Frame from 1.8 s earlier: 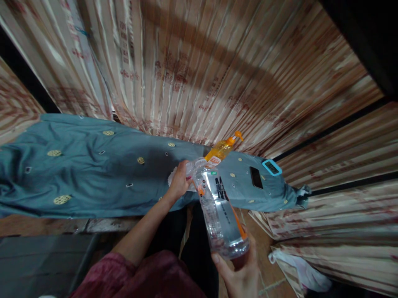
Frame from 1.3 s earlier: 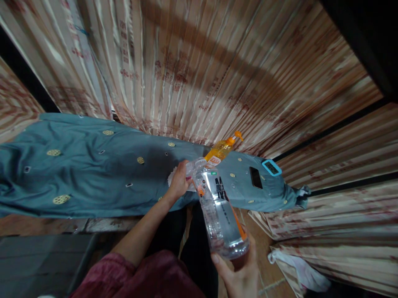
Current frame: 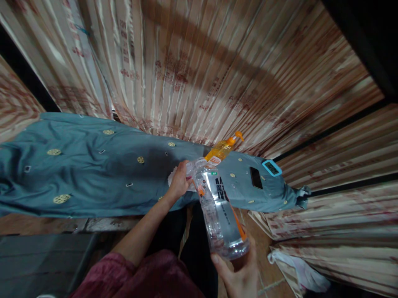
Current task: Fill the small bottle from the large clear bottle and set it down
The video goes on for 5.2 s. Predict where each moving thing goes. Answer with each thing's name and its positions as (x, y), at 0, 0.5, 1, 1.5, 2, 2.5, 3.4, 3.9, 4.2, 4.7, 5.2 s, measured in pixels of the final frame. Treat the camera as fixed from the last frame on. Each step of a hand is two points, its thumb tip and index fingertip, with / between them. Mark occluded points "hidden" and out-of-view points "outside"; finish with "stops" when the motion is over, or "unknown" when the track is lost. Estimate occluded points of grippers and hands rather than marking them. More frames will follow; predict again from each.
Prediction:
right hand: (213, 246)/(236, 229) (214, 244)/(235, 229) (213, 245)/(235, 228) (213, 245)/(236, 229) (212, 245)/(236, 229) (213, 244)/(235, 229) (212, 246)/(236, 230) (213, 243)/(245, 224) (213, 242)/(247, 224) (213, 245)/(238, 226) (213, 243)/(236, 226)

